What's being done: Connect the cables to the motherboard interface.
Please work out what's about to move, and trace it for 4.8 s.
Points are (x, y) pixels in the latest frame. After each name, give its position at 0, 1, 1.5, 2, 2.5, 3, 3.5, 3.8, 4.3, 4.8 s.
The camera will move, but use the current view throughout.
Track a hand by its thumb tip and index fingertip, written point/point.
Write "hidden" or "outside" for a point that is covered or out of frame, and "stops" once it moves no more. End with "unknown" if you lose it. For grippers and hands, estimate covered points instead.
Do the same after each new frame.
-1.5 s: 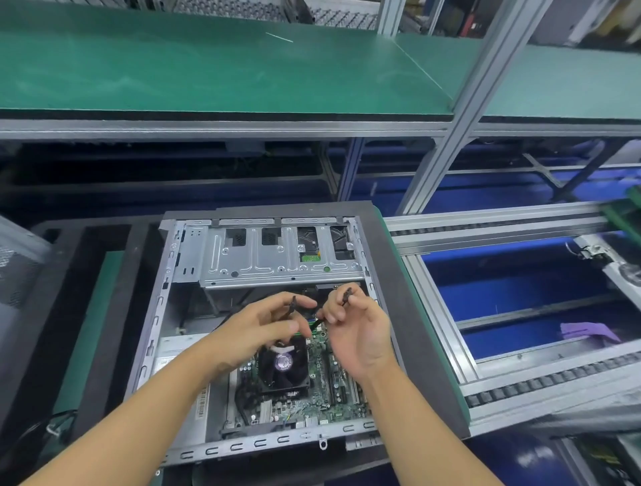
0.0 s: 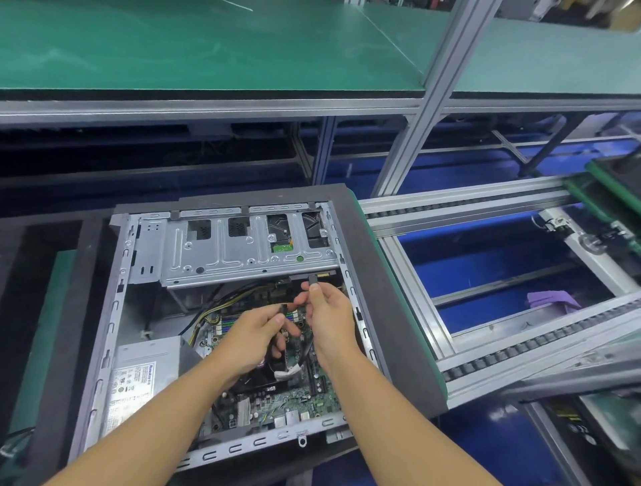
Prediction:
black SATA data cable: (298, 346) (300, 338) (288, 318) (287, 334) (289, 329) (288, 328) (296, 322) (304, 316) (330, 341) (356, 366)
left hand: (279, 315)/(298, 311) (277, 311)/(295, 308) (289, 326)/(295, 314) (297, 326)/(286, 326) (293, 323)/(289, 315) (292, 320)/(289, 312) (286, 315)/(292, 310) (263, 315)/(276, 314) (269, 324)/(272, 320) (272, 323)/(269, 316)
right hand: (314, 287)/(298, 293) (313, 279)/(298, 284) (294, 323)/(291, 312) (293, 324)/(291, 319) (292, 323)/(290, 315) (296, 319)/(292, 312) (309, 317)/(301, 311) (321, 327)/(311, 324) (328, 313)/(316, 304) (331, 302)/(320, 303)

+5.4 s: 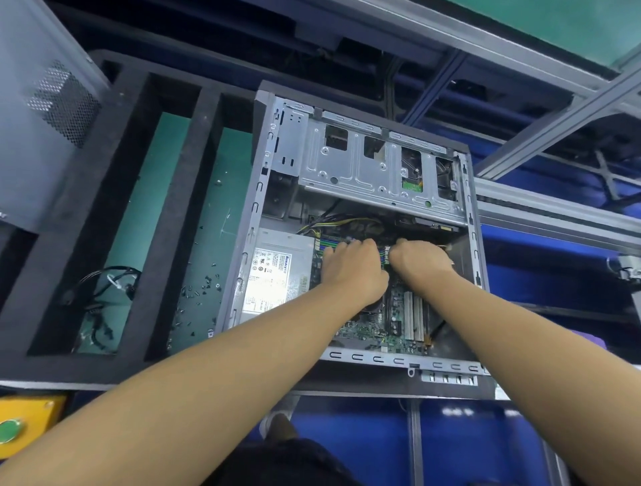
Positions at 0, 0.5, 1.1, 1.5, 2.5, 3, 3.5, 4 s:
black SATA data cable: (438, 329) (436, 326) (439, 321) (442, 320) (443, 320) (439, 322) (413, 276) (409, 269)
left hand: (380, 264)/(373, 254) (384, 269)/(374, 257) (384, 267)/(375, 255) (387, 268)/(375, 256) (382, 270)/(366, 255) (379, 271)/(368, 255) (412, 288)/(415, 272) (401, 267)/(401, 267)
right hand: (420, 259)/(406, 254) (416, 257)/(406, 258) (406, 250)/(399, 250) (415, 254)/(406, 253) (425, 257)/(411, 258) (440, 281)/(435, 275) (427, 291)/(426, 266) (424, 300)/(432, 271)

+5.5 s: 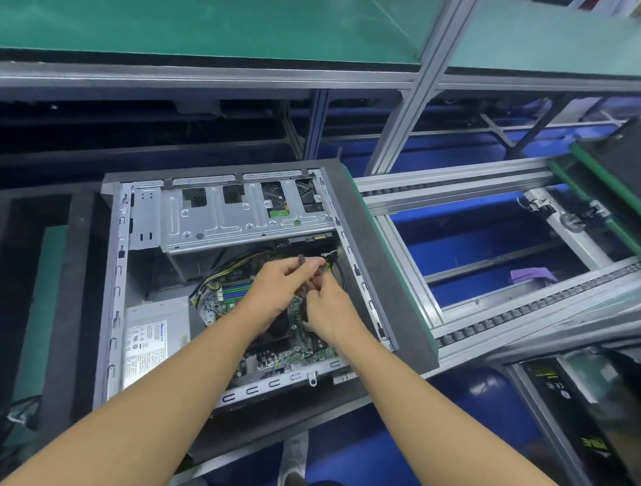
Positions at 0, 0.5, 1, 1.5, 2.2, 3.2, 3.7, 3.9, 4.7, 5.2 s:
black SATA data cable: (302, 286) (307, 290) (304, 301) stops
left hand: (314, 261)/(325, 262) (314, 259)/(332, 254) (306, 258)/(312, 255) (296, 262)/(308, 257) (295, 263)/(310, 260) (302, 265)/(316, 262) (258, 261)/(272, 254) (246, 269)/(245, 259) (251, 281)/(260, 277) (252, 281)/(259, 276)
right hand: (313, 288)/(305, 278) (313, 263)/(305, 267) (308, 263)/(299, 273) (306, 247)/(302, 250) (307, 248)/(304, 252) (305, 245)/(309, 252) (313, 242)/(306, 253) (323, 246)/(309, 257) (316, 247)/(312, 245) (315, 243)/(299, 253)

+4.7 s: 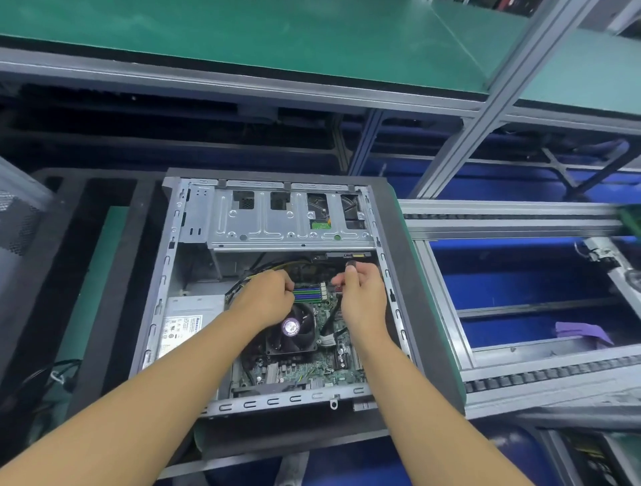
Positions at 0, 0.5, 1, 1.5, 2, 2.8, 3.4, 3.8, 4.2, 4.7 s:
black drive power cable: (53, 377) (53, 377) (53, 377) (53, 377) (53, 377) (53, 377) (71, 362) (83, 352) (90, 294) (149, 246)
left hand: (283, 290)/(292, 287) (284, 289)/(291, 285) (286, 291)/(293, 288) (287, 291)/(297, 296) (275, 296)/(277, 296) (289, 292)/(301, 290) (49, 387)/(72, 358) (49, 346)/(51, 350) (48, 273)/(59, 281) (99, 212)/(122, 219)
right hand: (353, 267)/(349, 264) (352, 263)/(335, 270) (350, 263)/(336, 270) (350, 262)/(336, 268) (349, 259)/(335, 267) (351, 253)/(337, 267) unknown

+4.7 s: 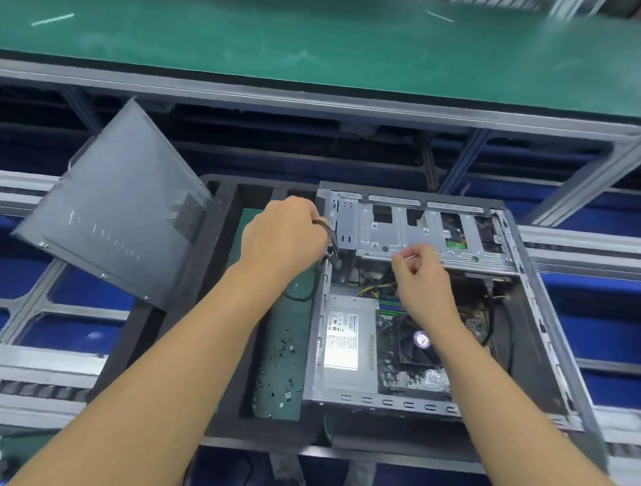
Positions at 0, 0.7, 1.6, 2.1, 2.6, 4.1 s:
black drive power cable: (325, 248) (455, 278) (497, 310) (479, 332) (479, 344) (491, 296)
left hand: (307, 216)/(317, 224) (431, 272)/(452, 267) (471, 301)/(487, 312) (468, 343)/(472, 344) (433, 300)/(458, 302) (496, 284)/(490, 292)
right hand: (397, 254)/(397, 258) (472, 300)/(462, 285) (528, 315)/(548, 307) (512, 298)/(512, 284) (516, 298)/(503, 295) (507, 293)/(489, 293)

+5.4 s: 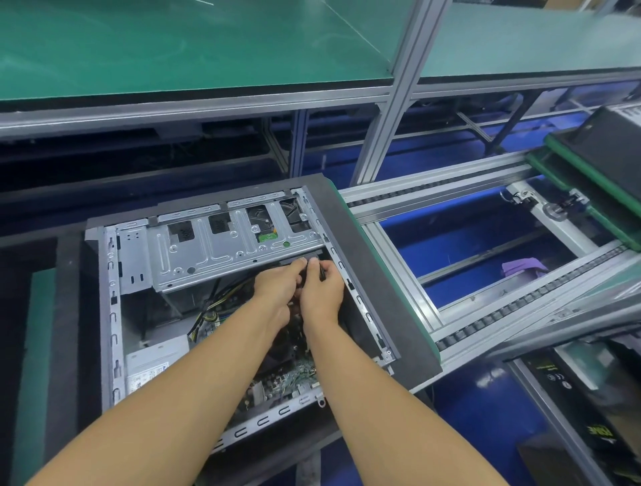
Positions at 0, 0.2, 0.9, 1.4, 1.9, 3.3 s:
black drive power cable: (299, 293) (297, 291) (313, 275) (302, 304) (300, 306) (257, 318)
left hand: (308, 261)/(305, 272) (308, 259)/(302, 272) (302, 257)/(304, 268) (305, 266)/(307, 270) (299, 265)/(302, 270) (218, 303)/(234, 294)
right hand: (314, 258)/(307, 266) (314, 263)/(318, 262) (307, 274)/(302, 279) (306, 266)/(301, 278) (306, 263)/(314, 269) (277, 323)/(278, 321)

